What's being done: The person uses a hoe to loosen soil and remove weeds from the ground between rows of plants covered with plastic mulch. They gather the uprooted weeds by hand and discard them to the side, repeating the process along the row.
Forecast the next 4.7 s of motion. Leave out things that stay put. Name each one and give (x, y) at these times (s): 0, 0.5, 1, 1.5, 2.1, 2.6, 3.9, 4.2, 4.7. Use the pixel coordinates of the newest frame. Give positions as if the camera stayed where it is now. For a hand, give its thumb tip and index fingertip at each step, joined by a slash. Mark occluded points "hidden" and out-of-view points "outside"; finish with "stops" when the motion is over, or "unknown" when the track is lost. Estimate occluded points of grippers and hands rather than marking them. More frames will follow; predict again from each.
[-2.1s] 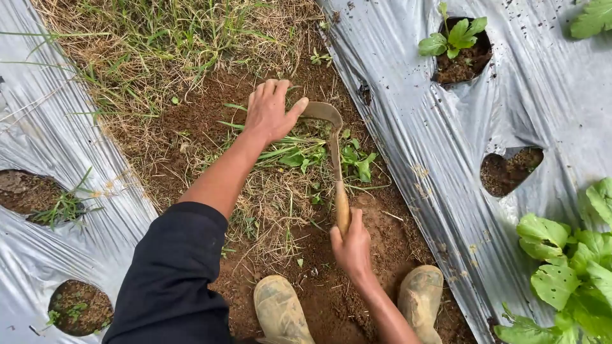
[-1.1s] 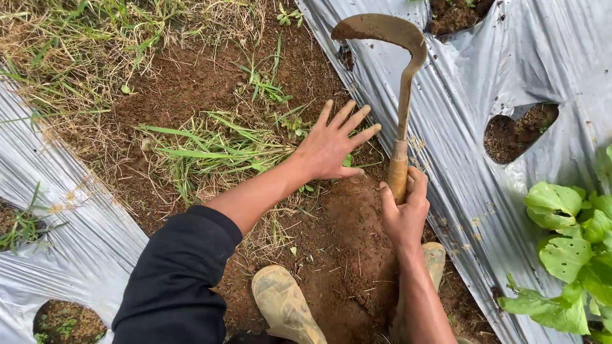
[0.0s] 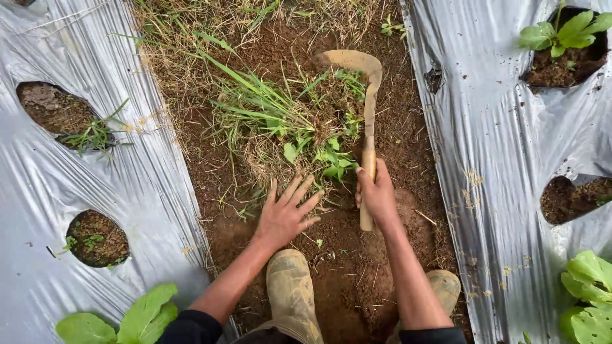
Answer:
curved hand hoe with wooden handle: (369, 132) (366, 157) (364, 141) (388, 95) (361, 152) (369, 153) (390, 124) (390, 129) (354, 180)
large bundle of green and dry weeds: (287, 129) (280, 149) (278, 146) (282, 148) (279, 138) (293, 131) (305, 120) (315, 115) (315, 117)
left hand: (318, 219)/(324, 192) (315, 171)/(316, 129) (286, 139)/(259, 114) (276, 147)/(251, 119) (286, 184)/(274, 123) (312, 166)/(267, 111) (315, 168)/(282, 112) (318, 153)/(262, 110) (323, 146)/(289, 111)
right hand: (360, 170)/(363, 163) (369, 200)/(371, 189) (366, 170)/(370, 164) (381, 130)/(384, 122) (357, 175)/(359, 177) (365, 167)/(368, 167) (388, 156)/(400, 145) (384, 151)/(380, 153) (355, 190)/(347, 186)

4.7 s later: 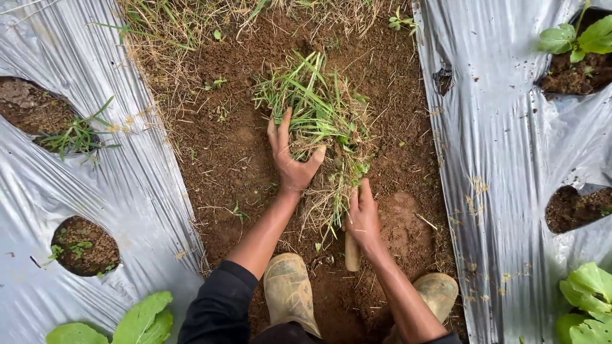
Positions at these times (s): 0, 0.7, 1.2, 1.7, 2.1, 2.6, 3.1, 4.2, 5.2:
curved hand hoe with wooden handle: (356, 182) (351, 169) (389, 230) hidden hidden hidden hidden hidden hidden
large bundle of green and dry weeds: (320, 124) (314, 83) (344, 94) hidden hidden hidden hidden hidden hidden
left hand: (326, 149)/(290, 111) (315, 107)/(278, 66) (353, 113)/(294, 49) unknown
right hand: (357, 193)/(348, 188) (351, 179)/(354, 164) (396, 224)/(395, 200) unknown

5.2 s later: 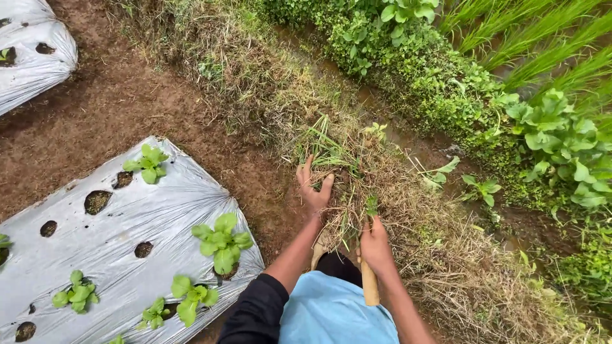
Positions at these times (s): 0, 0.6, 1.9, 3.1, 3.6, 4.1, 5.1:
curved hand hoe with wooden handle: (368, 256) (351, 119) (318, 68) (356, 175) (297, 220) (271, 271) outside
large bundle of green and dry weeds: (342, 177) (309, 70) hidden hidden hidden hidden hidden
left hand: (333, 173)/(312, 155) (301, 72)/(281, 66) (238, 128)/(232, 140) (322, 340)/(329, 340) outside outside outside
right hand: (366, 227)/(366, 217) (342, 97)/(340, 94) (316, 74)/(318, 76) (360, 168)/(368, 171) (306, 225)/(311, 227) (277, 274)/(288, 266) outside

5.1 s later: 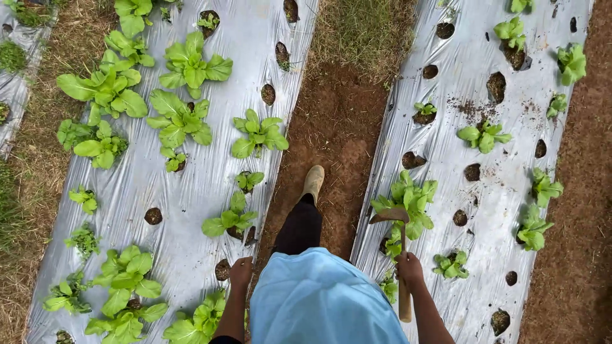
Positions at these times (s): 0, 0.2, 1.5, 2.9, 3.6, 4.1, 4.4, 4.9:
curved hand hoe with wooden handle: (404, 250) (408, 240) (350, 88) (352, 83) stops
small green grass tuft: (285, 65) (285, 65) (285, 65) hidden (291, 63) (324, 87) stops
left hand: (251, 256)/(252, 260) (262, 209)/(262, 215) (311, 71)/(305, 71) (285, 65)/(282, 70) (297, 58)/(295, 67) (292, 68)/(281, 63) (286, 72)/(283, 76) (319, 82)/(320, 77)
right hand: (398, 257)/(396, 259) (405, 239)/(401, 245) (352, 96)/(354, 96) (353, 91)/(353, 92) stops

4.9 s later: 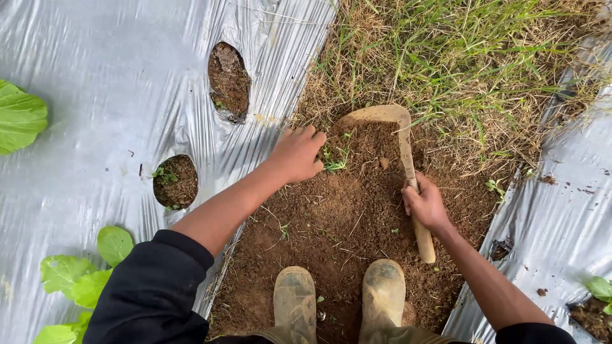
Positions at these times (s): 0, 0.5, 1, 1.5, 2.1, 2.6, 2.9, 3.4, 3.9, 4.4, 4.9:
curved hand hoe with wooden handle: (409, 172) (420, 149) (431, 142) (437, 144) (404, 181) (393, 173) (404, 142) (401, 139) (396, 169) (414, 167) (394, 170)
left hand: (318, 162)/(323, 145) (332, 109)/(331, 97) (324, 136)/(323, 140) (324, 130)/(319, 140) (323, 131)/(316, 140) (323, 145)/(316, 153) (318, 153)/(315, 145) (321, 145)/(317, 135) (304, 127)/(319, 109) (314, 136)/(320, 133) (316, 161)/(312, 130)
right hand: (407, 190)/(406, 193) (406, 172)/(406, 168) (413, 167)/(414, 163) (413, 170)/(412, 166) (398, 196)/(394, 194) (389, 188)/(386, 188) (394, 161)/(390, 159) (394, 159)/(390, 156) (396, 187)/(393, 187) (410, 187)/(406, 186) (391, 186)/(387, 187)

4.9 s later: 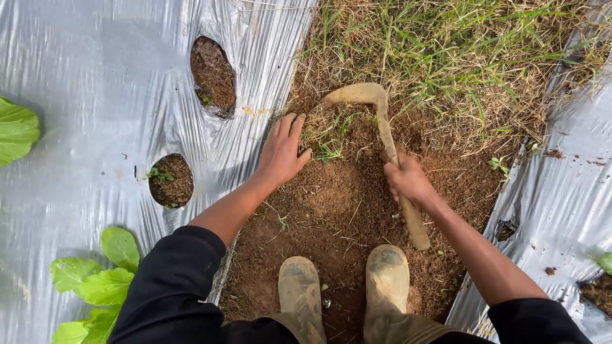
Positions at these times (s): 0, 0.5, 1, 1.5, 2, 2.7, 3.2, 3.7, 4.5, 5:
curved hand hoe with wooden handle: (390, 153) (416, 129) (407, 144) (394, 159) (392, 160) (392, 161) (410, 158) (412, 147) (435, 176) (567, 145)
small green grass tuft: (329, 152) (343, 151) (329, 155) (329, 155) (329, 155) (329, 155) (329, 155) hidden hidden hidden
small clump of dry grass: (330, 124) (342, 127) (345, 135) (345, 135) (345, 135) (345, 135) (345, 135) (355, 136) (364, 164) (364, 164)
left hand: (310, 150)/(304, 119) (337, 155)/(330, 130) (283, 128)/(265, 104) (283, 135)/(272, 134) (305, 142)/(298, 147) (293, 140)/(289, 149) (326, 134)/(317, 125) (356, 152)/(343, 137) (342, 137)/(331, 122) (444, 169)/(472, 145)
right hand: (388, 170)/(384, 171) (409, 152)/(406, 149) (407, 162)/(401, 163) (397, 178)/(393, 175) (394, 178)/(390, 177) (393, 179)/(391, 179) (402, 175)/(401, 173) (406, 165)/(402, 164) (437, 200)/(437, 201) (552, 162)/(565, 171)

